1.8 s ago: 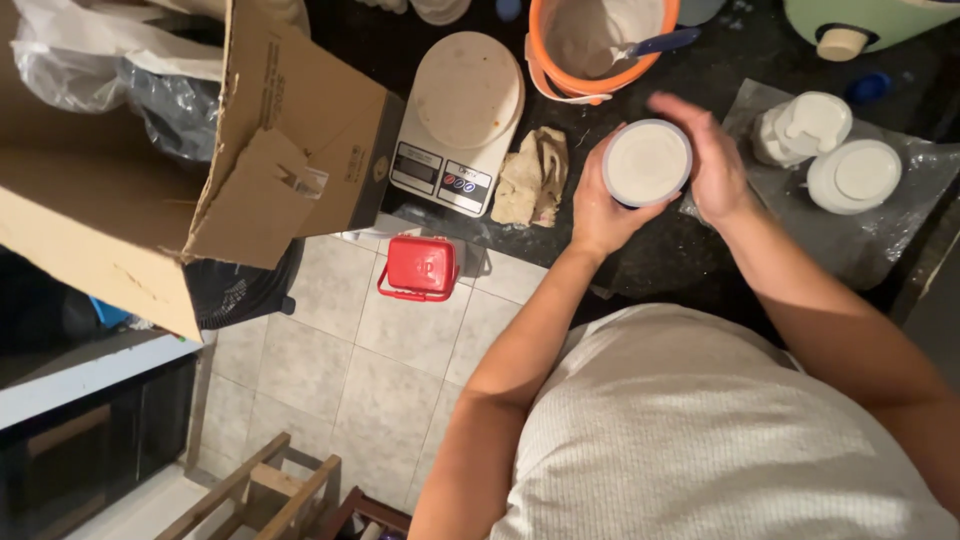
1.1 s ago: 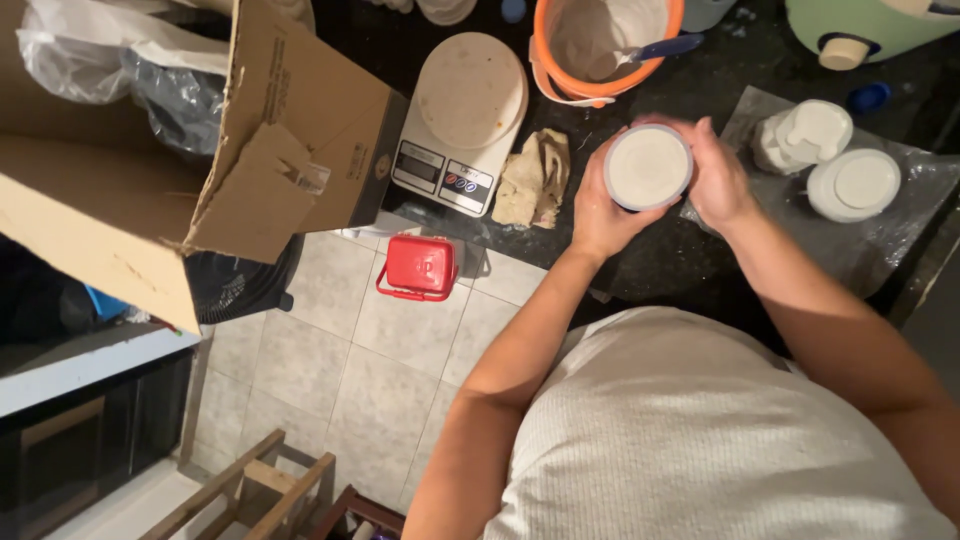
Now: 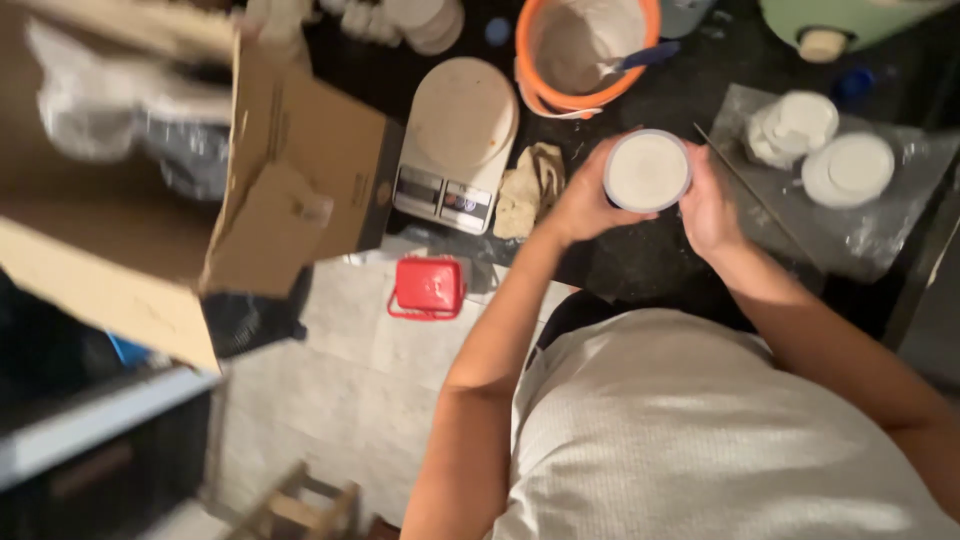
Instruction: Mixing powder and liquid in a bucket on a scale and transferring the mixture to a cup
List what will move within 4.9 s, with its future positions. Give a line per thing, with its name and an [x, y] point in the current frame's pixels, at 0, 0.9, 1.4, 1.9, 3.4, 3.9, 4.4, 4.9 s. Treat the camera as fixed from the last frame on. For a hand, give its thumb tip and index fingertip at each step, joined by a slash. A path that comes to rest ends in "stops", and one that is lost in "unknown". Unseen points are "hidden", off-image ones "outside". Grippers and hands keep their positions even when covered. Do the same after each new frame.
left hand: [656, 219]/[636, 136] [663, 221]/[614, 149] [666, 223]/[617, 148] [670, 220]/[620, 145] [655, 217]/[615, 145] [656, 218]/[614, 149] [654, 217]/[613, 149] [587, 181]/[603, 142]
right hand: [699, 149]/[663, 139] [694, 133]/[653, 120] [686, 139]/[650, 128] [686, 124]/[642, 147] [695, 141]/[654, 126] [699, 144]/[668, 118] [700, 142]/[671, 120] [698, 158]/[672, 129]

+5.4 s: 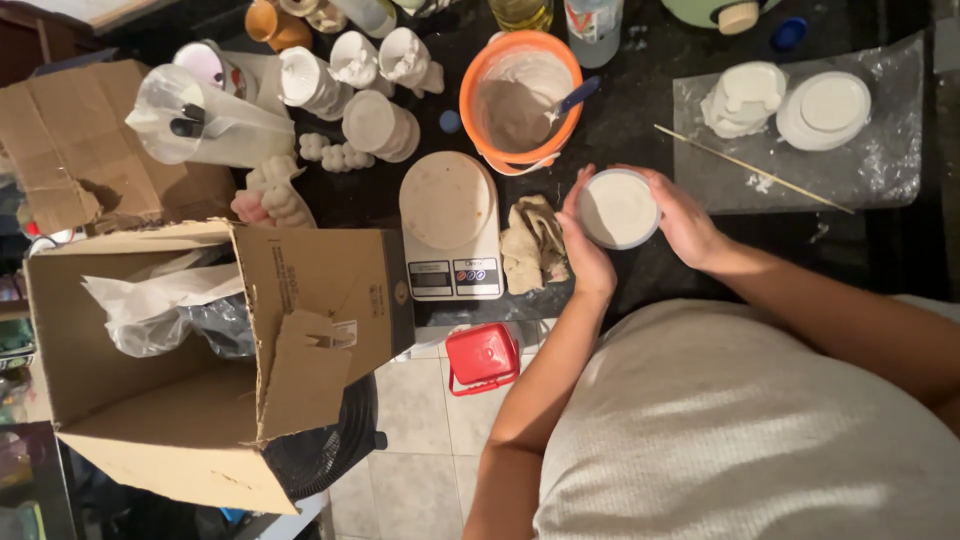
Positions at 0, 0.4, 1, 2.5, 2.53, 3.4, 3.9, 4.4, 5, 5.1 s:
left hand: [555, 212]/[592, 172] [594, 218]/[586, 163] [658, 235]/[597, 170] [639, 228]/[601, 175] [638, 228]/[599, 175] [654, 235]/[594, 175] stops
right hand: [655, 177]/[621, 164] [648, 243]/[649, 163] [679, 164]/[654, 134] [516, 252]/[517, 247] [513, 252]/[519, 251] [681, 141]/[620, 141] [664, 148]/[620, 140] [654, 152]/[619, 144] [633, 160]/[607, 157] [632, 164]/[602, 158]

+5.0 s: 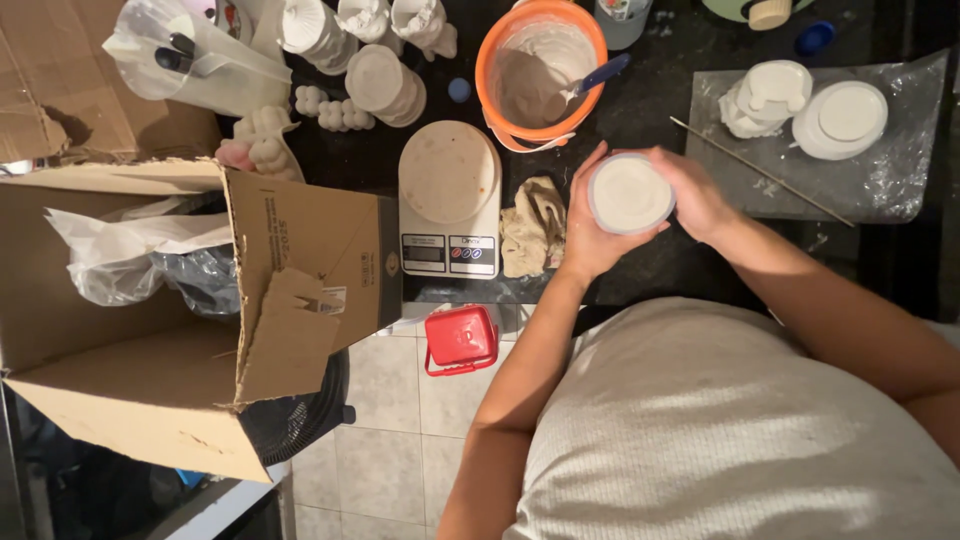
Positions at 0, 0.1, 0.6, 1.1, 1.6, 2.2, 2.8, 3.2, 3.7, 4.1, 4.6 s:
left hand: [665, 228]/[609, 161] [666, 228]/[610, 161] [667, 228]/[611, 161] [647, 239]/[625, 150] [663, 221]/[598, 163] [662, 214]/[598, 165] [635, 228]/[593, 139] [656, 217]/[589, 163] [654, 219]/[589, 168] [656, 219]/[593, 164] [639, 222]/[581, 154]
right hand: [653, 145]/[626, 140] [652, 150]/[620, 141] [656, 144]/[624, 150] [690, 161]/[656, 151] [678, 139]/[637, 128] [659, 146]/[627, 134] [688, 162]/[649, 153] [667, 129]/[630, 123] [663, 127]/[626, 120] [644, 140]/[612, 140] [693, 142]/[654, 121]

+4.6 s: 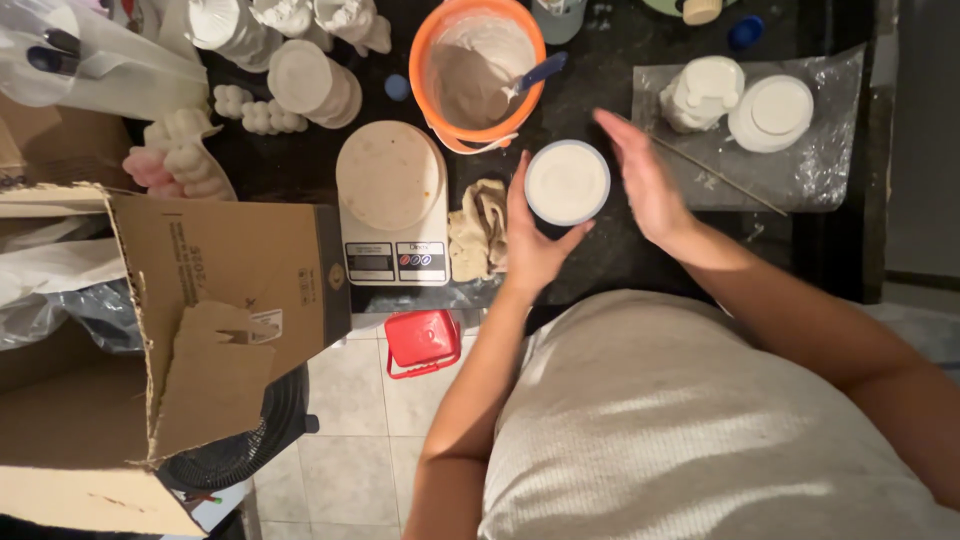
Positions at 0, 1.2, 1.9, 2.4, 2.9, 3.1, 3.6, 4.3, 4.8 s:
right hand: [635, 142]/[596, 119] [602, 125]/[560, 124] [583, 224]/[587, 139] [572, 221]/[589, 144] [576, 218]/[591, 145] [577, 217]/[591, 144] [577, 218]/[590, 146] [579, 221]/[587, 151] [577, 226]/[587, 154]

